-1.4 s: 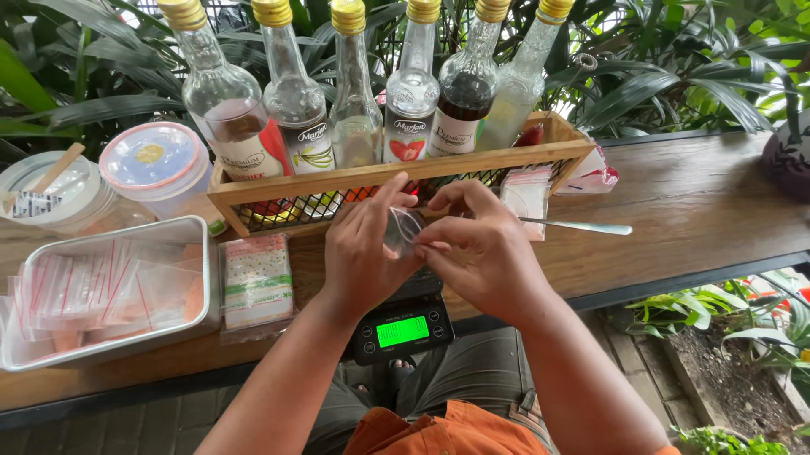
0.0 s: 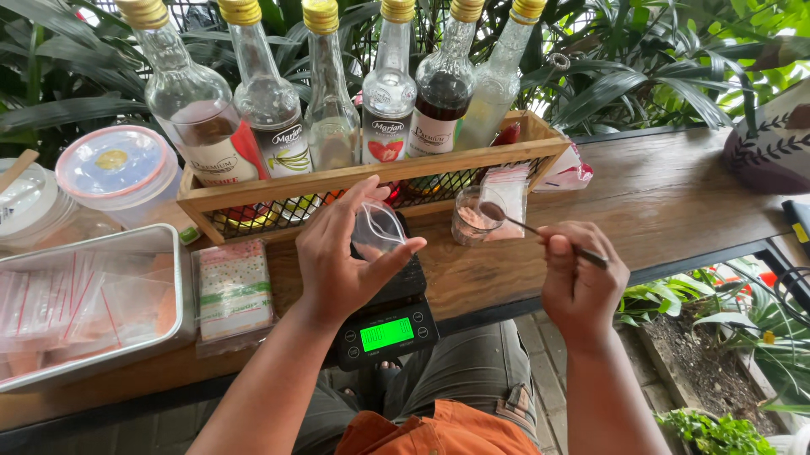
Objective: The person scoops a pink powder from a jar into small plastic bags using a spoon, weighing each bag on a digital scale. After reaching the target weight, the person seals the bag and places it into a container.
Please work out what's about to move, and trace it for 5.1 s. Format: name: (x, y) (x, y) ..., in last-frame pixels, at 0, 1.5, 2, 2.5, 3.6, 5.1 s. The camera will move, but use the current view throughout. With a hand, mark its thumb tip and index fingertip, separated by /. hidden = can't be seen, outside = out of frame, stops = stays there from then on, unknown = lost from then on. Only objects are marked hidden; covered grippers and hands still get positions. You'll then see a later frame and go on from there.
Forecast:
long metal spoon: (538, 233) (443, 233) (475, 220) (520, 212) (531, 226) (538, 217)
small zip bag of pink powder: (377, 233) (402, 245) (399, 240) (388, 234) (393, 249) (393, 249)
left hand: (424, 241)/(376, 181) (429, 257)/(417, 199) (430, 250)/(409, 189) (420, 241)/(394, 181) (345, 250)/(359, 201) (366, 204)/(367, 196)
right hand: (562, 237)/(543, 236) (454, 205)/(439, 230) (505, 200)/(476, 215) (574, 198)/(542, 208) (557, 227)/(533, 223) (420, 269)/(437, 260)

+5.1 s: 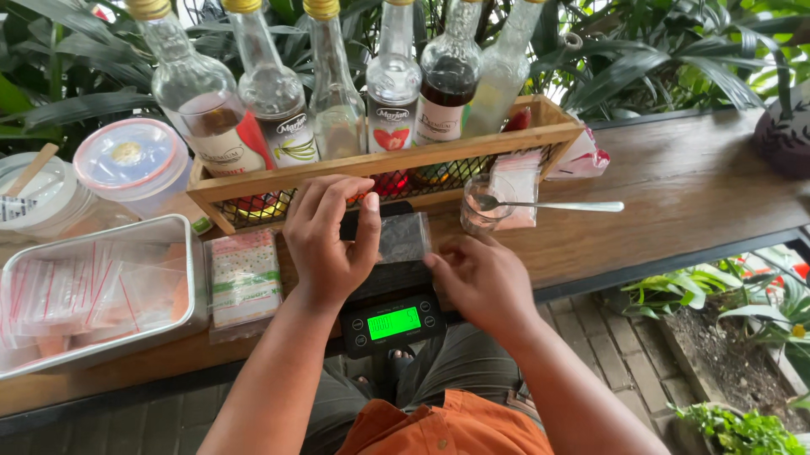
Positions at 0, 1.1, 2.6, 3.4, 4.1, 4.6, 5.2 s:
small zip bag of pink powder: (400, 238) (383, 221) (387, 206) (392, 228) (384, 241) stops
left hand: (369, 192)/(371, 184) (382, 198)/(382, 194) (387, 234)/(385, 214) (391, 231)/(394, 220) (398, 231)/(395, 222) (401, 235)/(396, 229) (393, 235)/(387, 231)
right hand: (428, 259)/(445, 250) (400, 229)/(404, 225) (406, 221)/(408, 214) (415, 216)/(413, 212) (405, 224)/(407, 217) (403, 228)/(403, 226) (408, 223)/(410, 227)

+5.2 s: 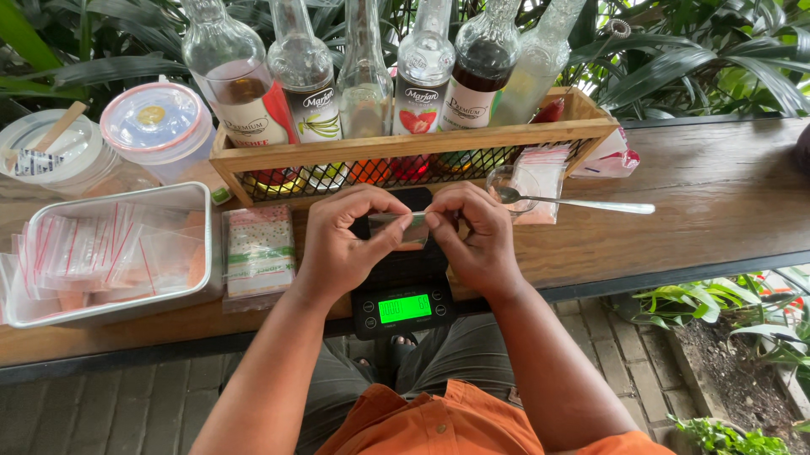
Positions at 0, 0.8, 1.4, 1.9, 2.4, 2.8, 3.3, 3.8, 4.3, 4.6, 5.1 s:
small zip bag of pink powder: (400, 230) (410, 226) (432, 228) (554, 218) (541, 216) (542, 215) hidden hidden hidden hidden hidden
small zip bag of pink powder: hidden hidden hidden hidden hidden hidden hidden hidden hidden (146, 249) (273, 183)
left hand: (412, 220)/(406, 215) (389, 208)/(386, 210) (385, 216)/(360, 156) (389, 215)/(387, 183) (397, 216)/(396, 190) (399, 220)/(397, 188) (401, 228)/(398, 209) (388, 207)/(377, 190) (383, 192)/(367, 176) (366, 191)/(362, 191) (322, 191)/(339, 188)
right hand: (427, 209)/(429, 213) (442, 206)/(441, 208) (437, 241)/(441, 241) (566, 230)/(589, 251) (557, 210)/(567, 203) (531, 239)/(543, 236) (497, 248)/(506, 261) (174, 283)/(180, 264) (163, 254)/(132, 245) (147, 246)/(134, 237) (308, 151)/(301, 136)

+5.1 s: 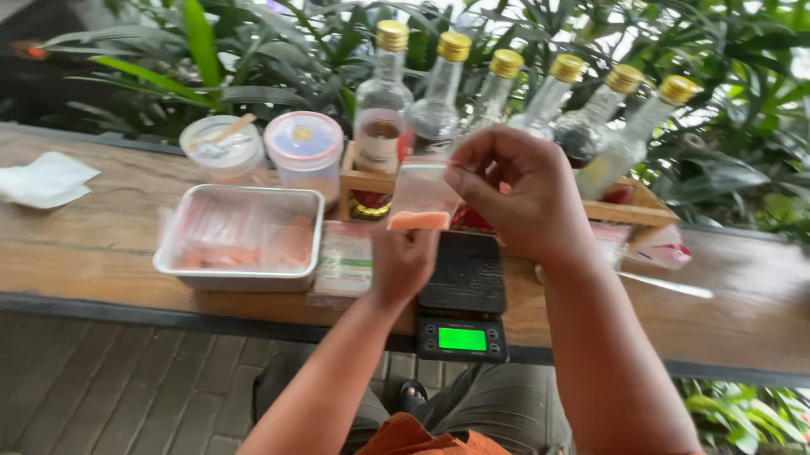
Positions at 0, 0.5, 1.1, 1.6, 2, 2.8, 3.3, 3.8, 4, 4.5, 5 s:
small zip bag of pink powder: (421, 196) (474, 245) (464, 228) (468, 235) (472, 244) (480, 246) (478, 256) stops
left hand: (428, 216)/(443, 216) (483, 235)/(484, 227) (477, 233)/(471, 245) (479, 243)/(474, 254) (469, 248)/(465, 255) (498, 266)/(484, 260) (495, 259)/(498, 222) (505, 272)/(492, 222) (497, 263)/(490, 221) stops
right hand: (456, 178)/(454, 167) (490, 237)/(492, 232) (470, 241)/(476, 240) (476, 250)/(476, 252) (483, 238)/(489, 250) (488, 244)/(479, 243) (496, 258)/(487, 260) (501, 266)/(499, 258) (490, 265)/(491, 261) (619, 323)/(616, 312) (655, 280)/(631, 278)

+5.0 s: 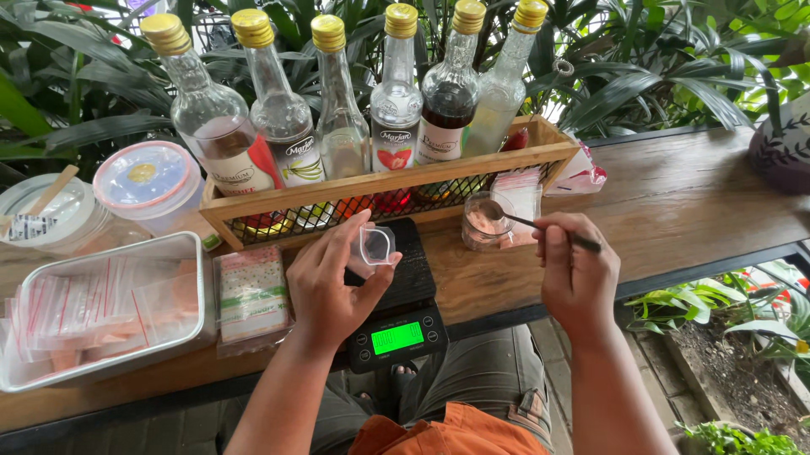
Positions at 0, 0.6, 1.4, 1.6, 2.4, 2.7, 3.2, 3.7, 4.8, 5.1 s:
long metal spoon: (537, 225) (538, 236) (547, 238) (547, 242) (541, 250) (545, 245) (526, 250) (440, 250) (436, 256) (442, 260)
small zip bag of pink powder: (371, 252) (395, 247) (386, 255) (390, 254) (407, 249) (405, 249) (404, 250) (409, 256) (403, 248) (402, 243)
left hand: (394, 254)/(370, 213) (420, 271)/(390, 203) (268, 251)/(297, 283) (387, 245)/(367, 235) (415, 271)/(413, 213) (419, 275)/(418, 221) (418, 269)/(418, 222) (423, 274)/(422, 230) (427, 270)/(419, 215) (423, 266)/(412, 202)
right hand: (557, 224)/(537, 226) (562, 239)/(542, 238) (595, 245)/(567, 241) (597, 255)/(569, 245) (585, 266)/(559, 256) (586, 262)/(562, 253) (586, 254)/(547, 248) (442, 244)/(437, 245) (445, 248)/(432, 253) (454, 256)/(440, 256)

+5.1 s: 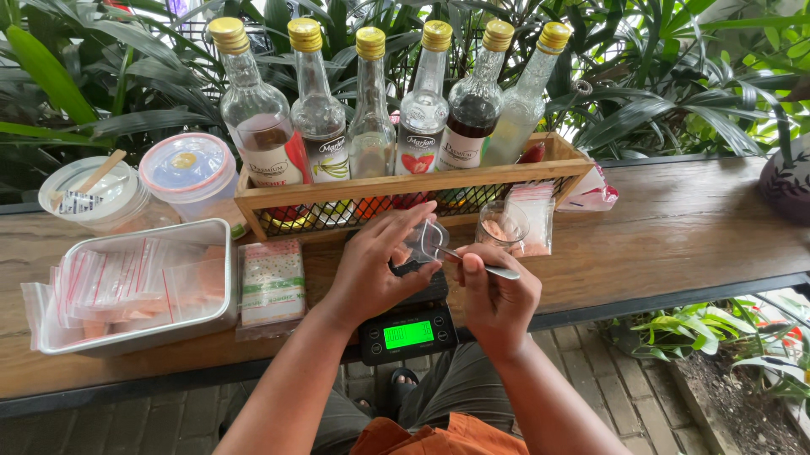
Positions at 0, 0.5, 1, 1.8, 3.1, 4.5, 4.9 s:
long metal spoon: (461, 258) (457, 257) (458, 258) (469, 255) (553, 242) (451, 247) (455, 244)
small zip bag of pink powder: (421, 243) (414, 235) (403, 228) (398, 227) (398, 229) (418, 242) (417, 239)
left hand: (440, 266)/(434, 204) (435, 253)/(421, 191) (438, 253)/(407, 193) (429, 245)/(402, 196) (425, 241)/(401, 196) (439, 263)/(435, 208) (441, 262)/(433, 206)
right hand: (472, 256)/(458, 257) (473, 266)/(458, 259) (476, 275)/(461, 264) (497, 271)/(478, 263) (570, 254)/(558, 248) (442, 242)/(439, 244) (452, 240)/(446, 240)

